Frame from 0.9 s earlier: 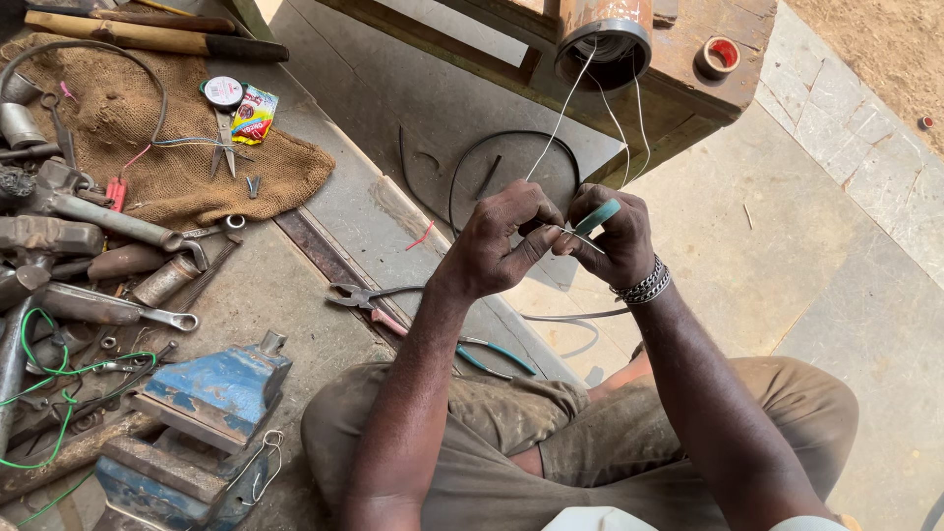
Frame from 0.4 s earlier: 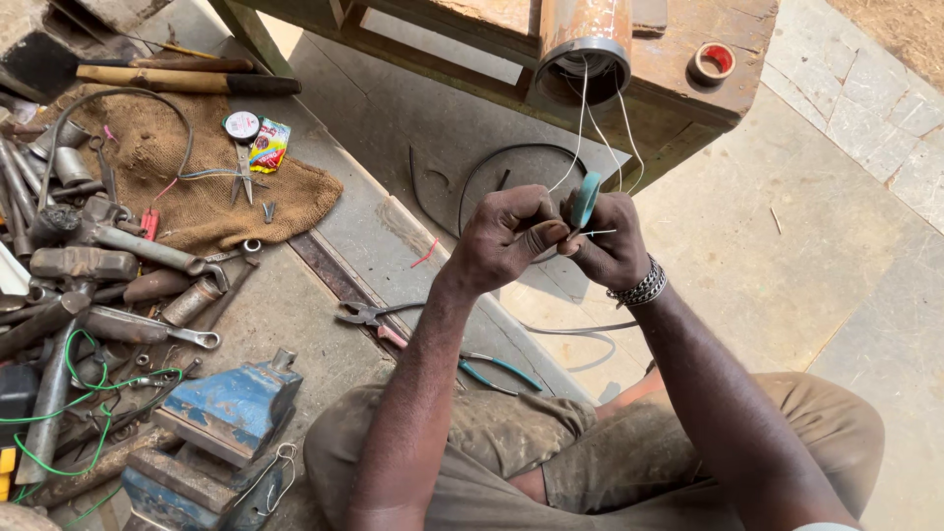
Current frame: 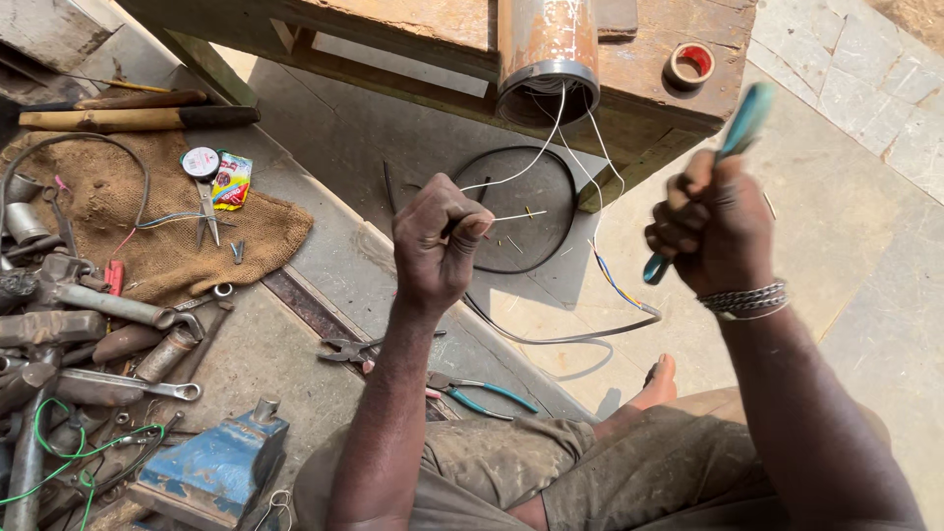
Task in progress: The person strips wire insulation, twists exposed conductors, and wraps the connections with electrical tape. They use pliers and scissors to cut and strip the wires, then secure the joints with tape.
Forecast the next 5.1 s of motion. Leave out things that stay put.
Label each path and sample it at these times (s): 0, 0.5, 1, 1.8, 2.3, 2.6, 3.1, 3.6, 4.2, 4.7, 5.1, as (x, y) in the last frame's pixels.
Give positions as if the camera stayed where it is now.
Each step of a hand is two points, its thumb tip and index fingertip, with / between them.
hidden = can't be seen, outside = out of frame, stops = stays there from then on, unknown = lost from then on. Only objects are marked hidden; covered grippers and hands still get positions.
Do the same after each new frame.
teal-handled scissors: (708, 180) (567, 277) (788, 204) (593, 243) (800, 178) (607, 257) (591, 263) (760, 209) (572, 281) (565, 284) (687, 239)
white motor lead wire: (534, 159) (540, 186) (525, 175) (557, 182) (552, 169) (560, 173) (557, 179) (568, 173) (564, 173) (562, 175) (555, 176)
left hand: (487, 218)/(477, 230) (543, 285)/(551, 270) (513, 245)/(502, 260) (546, 282)/(543, 278) (522, 240)/(514, 253) (563, 269)/(558, 262) (568, 286)/(556, 282) (569, 264)/(558, 264) (577, 278)/(564, 264) (572, 282)/(560, 272) (569, 277)/(559, 279)
right hand: (733, 152)/(706, 193) (581, 247)/(562, 283) (819, 137)/(761, 186) (554, 282)/(565, 254) (814, 182)/(776, 187) (588, 283)/(593, 265) (588, 263)/(572, 271) (812, 175)/(753, 200) (586, 291)/(583, 254) (583, 289)/(581, 259) (712, 224)/(696, 217)

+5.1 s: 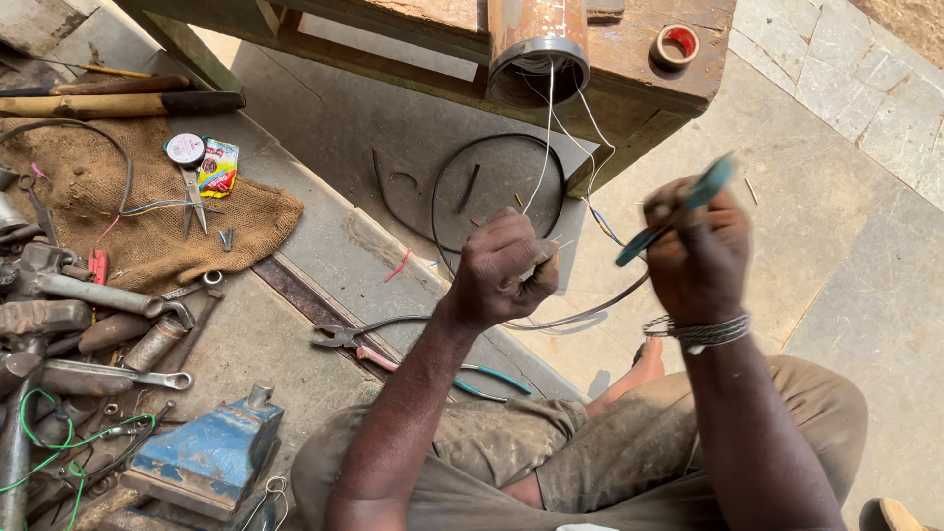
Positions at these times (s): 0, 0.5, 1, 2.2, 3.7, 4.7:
teal-handled scissors: (674, 215) (632, 256) (609, 260) (603, 261) (585, 329) (584, 313)
white motor lead wire: (546, 156) (547, 151) (534, 153) (530, 154) (542, 175) (538, 173)
left hand: (560, 256)/(550, 258) (560, 253)/(556, 246) (557, 256)/(560, 241) (560, 254)/(557, 237) (502, 304)/(497, 294) (518, 305)/(515, 299)
right hand: (698, 200)/(683, 194) (604, 248)/(586, 232) (593, 249)/(574, 241) (582, 249)/(569, 238) (518, 296)/(531, 276) (525, 293)/(531, 278)

